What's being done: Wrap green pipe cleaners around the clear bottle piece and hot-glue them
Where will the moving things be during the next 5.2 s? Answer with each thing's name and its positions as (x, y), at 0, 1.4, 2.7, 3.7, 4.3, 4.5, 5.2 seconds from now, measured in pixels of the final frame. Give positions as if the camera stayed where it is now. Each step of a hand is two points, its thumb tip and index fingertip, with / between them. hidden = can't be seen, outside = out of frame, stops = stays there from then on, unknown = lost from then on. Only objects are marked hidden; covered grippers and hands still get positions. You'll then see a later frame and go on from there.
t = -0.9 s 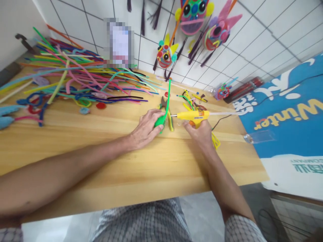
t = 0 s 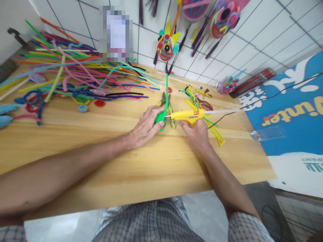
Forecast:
yellow hot glue gun: (191, 116) (194, 118) (195, 118) (196, 118) (195, 118) (195, 117) (236, 123)
right hand: (182, 121)/(185, 125) (187, 123)/(189, 128) (187, 124)/(190, 130) (188, 123)/(190, 129) (187, 123)/(189, 128) (186, 122)/(189, 126) (230, 126)/(234, 126)

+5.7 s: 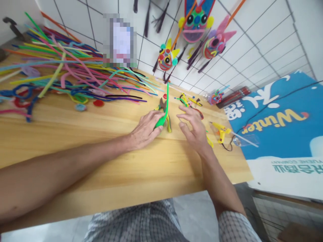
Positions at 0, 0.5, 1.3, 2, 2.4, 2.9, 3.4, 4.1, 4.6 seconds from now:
right hand: (180, 123)/(176, 117) (168, 116)/(166, 115) (167, 118)/(168, 120) (167, 120)/(165, 118) (161, 132)/(163, 118) (162, 132)/(163, 118) (162, 133)/(165, 117) (161, 134)/(163, 118) (161, 135)/(163, 120)

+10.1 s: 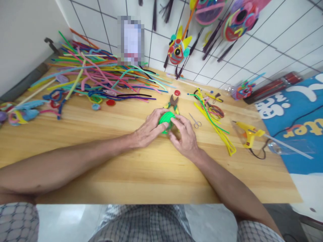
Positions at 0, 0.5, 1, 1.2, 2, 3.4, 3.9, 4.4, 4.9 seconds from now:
yellow hot glue gun: (250, 132) (250, 132) (250, 132) (250, 132) (250, 132) hidden hidden hidden (223, 108)

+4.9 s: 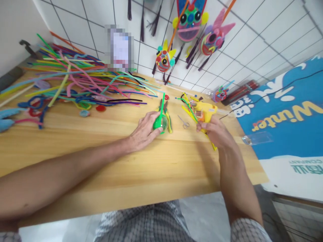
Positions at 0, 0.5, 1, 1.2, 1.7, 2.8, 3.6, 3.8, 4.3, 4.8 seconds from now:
yellow hot glue gun: (205, 110) (188, 115) (189, 116) stops
right hand: (199, 123)/(201, 119) (176, 122)/(184, 118) (179, 123)/(185, 122) (180, 123)/(185, 121) (183, 124)/(184, 123) (185, 126)/(186, 124) stops

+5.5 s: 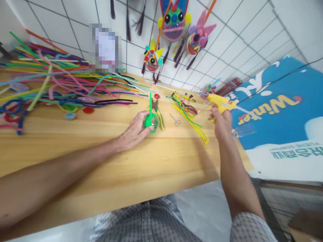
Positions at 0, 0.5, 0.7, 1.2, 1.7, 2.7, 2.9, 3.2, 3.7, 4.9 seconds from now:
yellow hot glue gun: (222, 104) (219, 123) (213, 122) stops
left hand: (153, 128)/(152, 114) (153, 127)/(152, 114) (153, 127)/(153, 114) (153, 128)/(155, 115) (153, 129)/(155, 115) (154, 129)/(157, 118) (154, 129)/(158, 120) (153, 128)/(156, 119) (153, 127)/(156, 118) (151, 129)/(154, 114)
right hand: (212, 110)/(212, 111) (214, 126)/(218, 128) (206, 124)/(206, 123) (156, 113)/(152, 112) (157, 115)/(157, 116) (158, 115)/(159, 116) (157, 115)/(159, 116) (157, 115)/(157, 116) (153, 129)/(154, 117) (154, 131)/(153, 117)

